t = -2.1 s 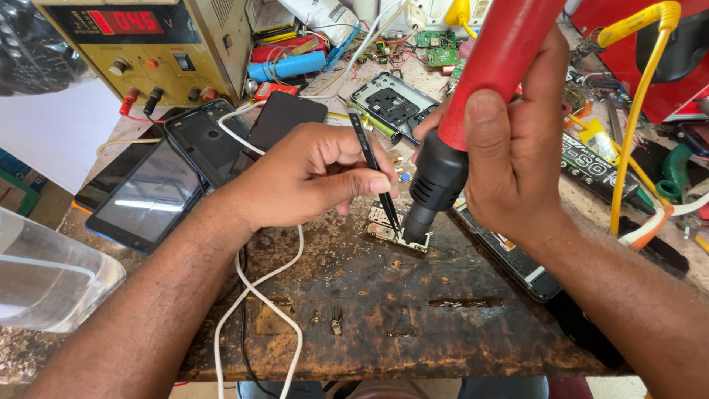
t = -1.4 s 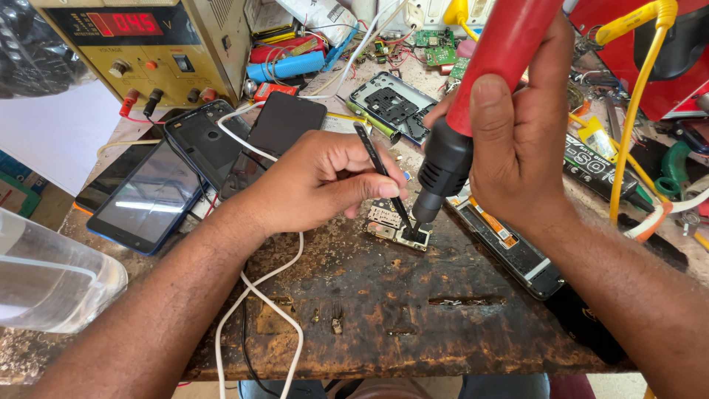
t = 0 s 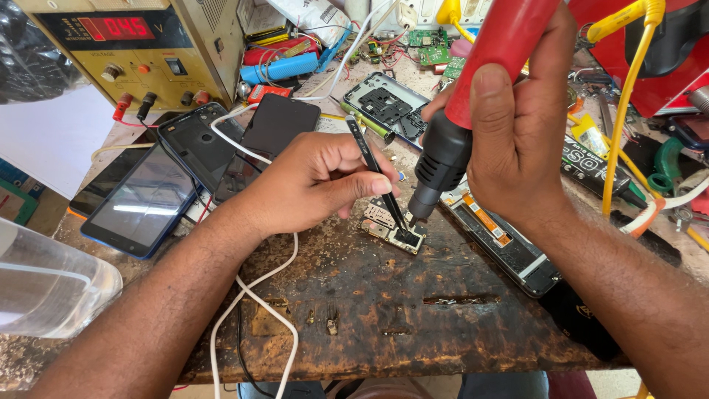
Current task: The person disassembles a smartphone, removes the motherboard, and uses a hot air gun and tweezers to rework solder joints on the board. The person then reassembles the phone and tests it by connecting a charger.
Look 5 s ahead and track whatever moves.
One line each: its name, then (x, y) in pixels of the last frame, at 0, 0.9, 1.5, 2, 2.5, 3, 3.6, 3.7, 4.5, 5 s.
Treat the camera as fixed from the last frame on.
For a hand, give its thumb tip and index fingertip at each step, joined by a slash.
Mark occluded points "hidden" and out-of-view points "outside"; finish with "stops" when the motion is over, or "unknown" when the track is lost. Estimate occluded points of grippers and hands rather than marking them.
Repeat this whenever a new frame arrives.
red and black hot air gun: (476, 86) (471, 90) (463, 96) stops
black tweezers: (377, 174) (360, 158) (360, 171) (362, 175) (362, 176) (363, 174) (362, 171) (362, 171) (359, 164) (365, 166)
left hand: (382, 183)/(393, 178) (364, 165)/(377, 159) (364, 179)/(378, 175) (365, 193)/(383, 183) (365, 195)/(383, 185) (364, 187)/(382, 178) (363, 188)/(382, 177) (363, 188)/(382, 177) (367, 182)/(374, 178) (370, 179)/(380, 174)
right hand: (488, 76)/(523, 9) (481, 84)/(508, 17) (466, 100)/(507, 21) (471, 95)/(505, 14) (468, 98)/(507, 21) (473, 90)/(505, 18) (472, 89)/(505, 19) (472, 92)/(502, 21) stops

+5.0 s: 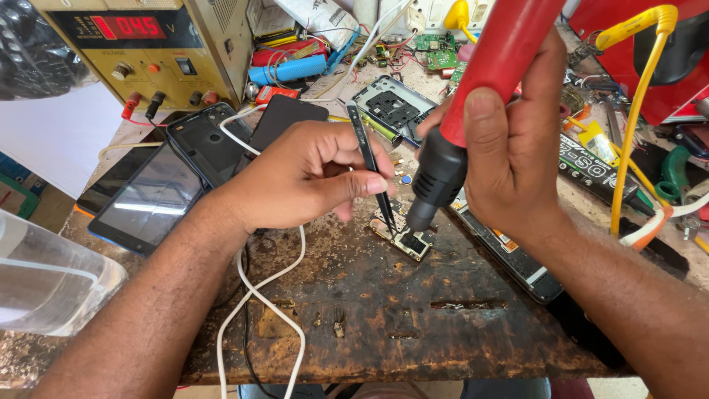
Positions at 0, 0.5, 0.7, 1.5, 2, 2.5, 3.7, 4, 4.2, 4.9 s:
right hand: (479, 99)/(518, 25) (480, 100)/(522, 27) (477, 98)/(518, 25) (479, 94)/(512, 24) (478, 101)/(511, 26) (473, 102)/(507, 28) (483, 95)/(519, 25) (483, 98)/(516, 28) (479, 101)/(512, 31) (474, 103)/(504, 29)

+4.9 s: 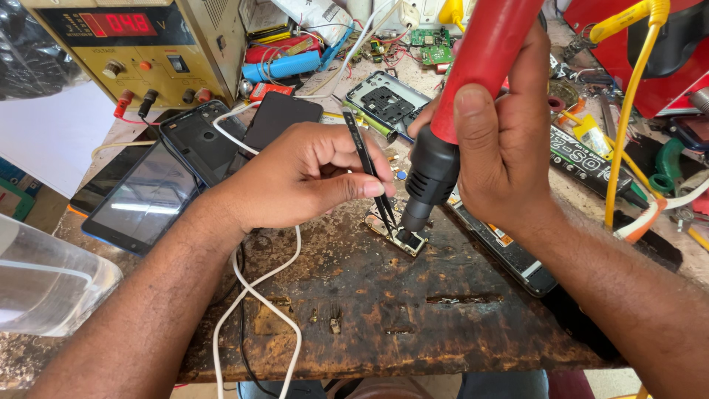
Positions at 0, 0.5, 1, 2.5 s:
right hand: (467, 97)/(497, 22) (475, 91)/(507, 21) (474, 87)/(512, 16) (469, 95)/(501, 23)

